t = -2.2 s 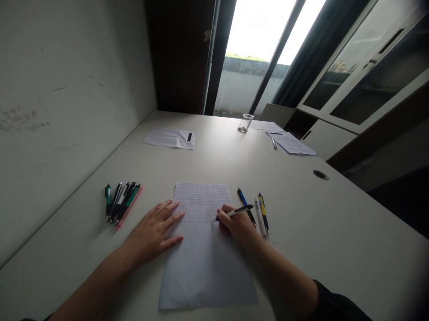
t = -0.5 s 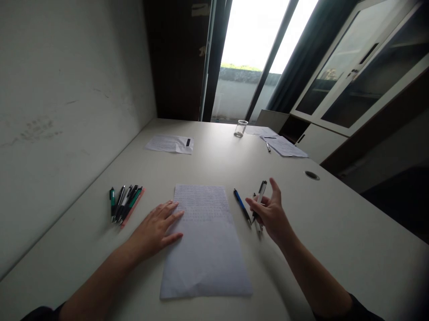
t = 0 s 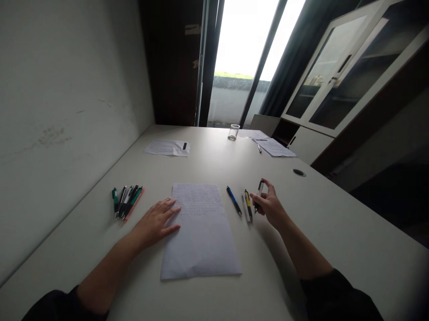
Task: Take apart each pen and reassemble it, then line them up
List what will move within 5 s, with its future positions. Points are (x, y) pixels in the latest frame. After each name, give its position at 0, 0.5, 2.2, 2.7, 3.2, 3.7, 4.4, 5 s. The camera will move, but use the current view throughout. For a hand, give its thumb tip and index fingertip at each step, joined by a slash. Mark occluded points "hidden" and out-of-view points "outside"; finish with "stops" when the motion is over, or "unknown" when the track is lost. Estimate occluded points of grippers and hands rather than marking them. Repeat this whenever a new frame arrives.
white pen with black grip: (259, 194) (267, 199) (257, 208) stops
green pen barrel: (115, 201) (115, 201) (113, 197) (172, 209) (183, 217) (181, 222) (177, 218) (175, 218)
black pen grip sleeve: (116, 209) (116, 209) (112, 210) (189, 213) (197, 220) (193, 223) (188, 219) (185, 219)
left hand: (177, 227)/(181, 208) (174, 226)/(179, 209) (117, 197)/(111, 203) (177, 212)/(175, 209) (179, 220)/(179, 216) (184, 227)/(189, 224) (177, 223)/(183, 222) (174, 222)/(180, 221)
right hand: (252, 194)/(262, 180) (262, 198)/(267, 184) (260, 192)/(259, 187) (205, 214)/(198, 212) (202, 219)/(204, 230) (200, 221)/(202, 228) (194, 221)/(194, 217) (191, 217)/(192, 224)

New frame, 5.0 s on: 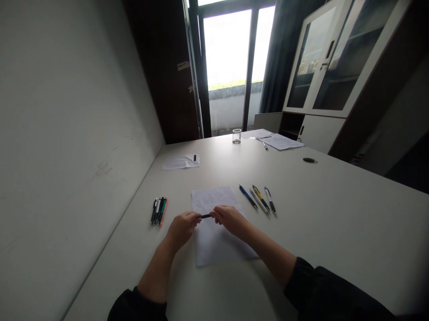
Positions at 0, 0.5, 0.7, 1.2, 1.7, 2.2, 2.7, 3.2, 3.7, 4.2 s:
green pen barrel: (198, 217) (198, 216) (197, 216) (196, 215) (195, 216) (182, 210) (183, 211) (191, 218) (190, 217) (184, 212)
silver pen tip cone: hidden hidden hidden hidden (209, 212) (205, 220) (202, 227) stops
thin ink refill: hidden hidden hidden hidden hidden hidden hidden hidden (202, 212) (196, 205)
black pen grip sleeve: (206, 216) (206, 214) (205, 215) (204, 213) (195, 210) (187, 206) (188, 207) (197, 216) (195, 215) (190, 209)
left hand: (198, 220)/(204, 219) (197, 218)/(201, 217) (197, 219)/(202, 218) (197, 218)/(203, 211) (195, 220)/(209, 212) (182, 214)/(193, 203) (182, 216)/(191, 203) (191, 222)/(202, 216) (189, 221)/(203, 212) (184, 218)/(196, 207)
right hand: (211, 213)/(214, 219) (211, 216)/(211, 211) (212, 214)/(212, 216) (213, 211)/(211, 213) (212, 210)/(212, 211) (206, 221)/(203, 224) (206, 220)/(201, 221) (206, 215)/(204, 214) (210, 211)/(209, 213) (214, 218)/(211, 219)

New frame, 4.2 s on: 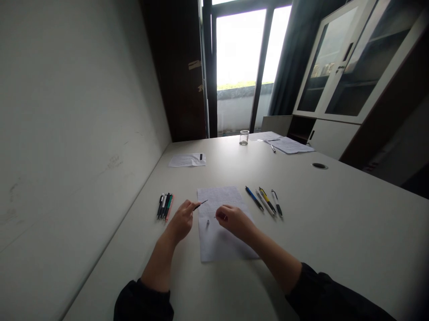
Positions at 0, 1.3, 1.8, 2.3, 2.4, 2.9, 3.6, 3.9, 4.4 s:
green pen barrel: (191, 209) (199, 214) (194, 209) (196, 210) (196, 210) (205, 216) (216, 218) (217, 216) (228, 204)
thin ink refill: (202, 202) (212, 211) (230, 199) (221, 221) (221, 223) stops
black pen grip sleeve: (196, 206) (205, 213) (198, 207) (202, 208) (203, 208) (212, 215) (226, 218) (226, 219) (228, 215)
left hand: (190, 214)/(202, 205) (198, 217)/(212, 212) (193, 214)/(204, 206) (197, 213)/(204, 205) (198, 213)/(204, 207) (206, 218)/(213, 215) (211, 221)/(215, 217) (213, 219)/(213, 202) (206, 213)/(208, 200)
right hand: (220, 216)/(217, 217) (217, 212)/(216, 213) (239, 201)/(238, 202) (230, 232)/(226, 234) (230, 231)/(226, 234) (230, 218)/(227, 217) stops

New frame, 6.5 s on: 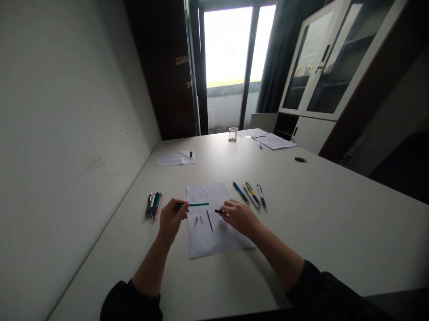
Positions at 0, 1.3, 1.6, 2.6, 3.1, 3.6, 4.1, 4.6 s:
green pen barrel: (192, 205) (201, 209) (212, 199) (227, 216) stops
left hand: (189, 206)/(187, 206) (195, 210)/(194, 206) (186, 202)/(185, 202) (189, 216)/(190, 207) stops
right hand: (221, 214)/(220, 215) (216, 213)/(213, 209) (227, 205)/(225, 204) (234, 232)/(230, 229) (241, 218)/(236, 217) stops

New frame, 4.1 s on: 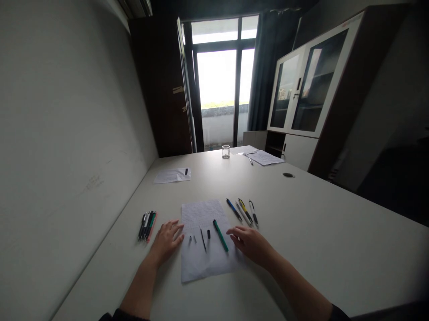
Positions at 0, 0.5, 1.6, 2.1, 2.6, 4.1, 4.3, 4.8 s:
green pen barrel: (221, 235) (221, 235) (221, 235) (221, 235) (224, 251) (195, 226) (190, 224) (189, 226)
black pen grip sleeve: (208, 235) (208, 235) (208, 235) (208, 235) (208, 235) (208, 235) (208, 235) (206, 221)
left hand: (182, 235)/(184, 226) (182, 235)/(184, 226) (182, 235)/(184, 226) (182, 235)/(184, 226) (182, 235)/(184, 226) (189, 231)/(193, 228) (186, 229)/(190, 227) (186, 230)/(190, 228)
right hand: (234, 236)/(227, 235) (233, 236)/(227, 236) (231, 239)/(224, 238) (229, 244)/(222, 244) (229, 250)/(225, 252) (201, 226)/(201, 223) (206, 231)/(206, 226) (210, 224)/(209, 221)

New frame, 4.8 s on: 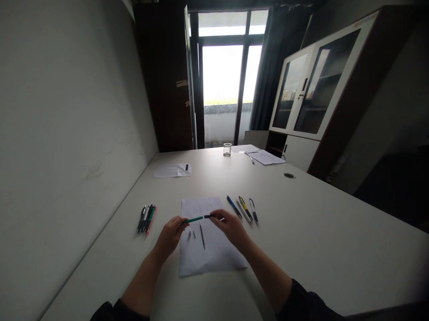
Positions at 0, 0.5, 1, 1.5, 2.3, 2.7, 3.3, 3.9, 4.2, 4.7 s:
thin ink refill: (202, 236) (202, 236) (202, 236) (202, 235) (202, 232) (215, 212) (205, 219) stops
black pen grip sleeve: (208, 217) (206, 218) (206, 225) (198, 218) (195, 218) (197, 219) stops
right hand: (212, 219)/(211, 217) (211, 221)/(208, 218) (205, 227)/(204, 225) (206, 237)/(200, 234) (207, 230)/(206, 233) (217, 211)/(216, 213) (210, 220)/(208, 217) (209, 222)/(208, 224) (208, 222)/(209, 228) (207, 223)/(207, 225)

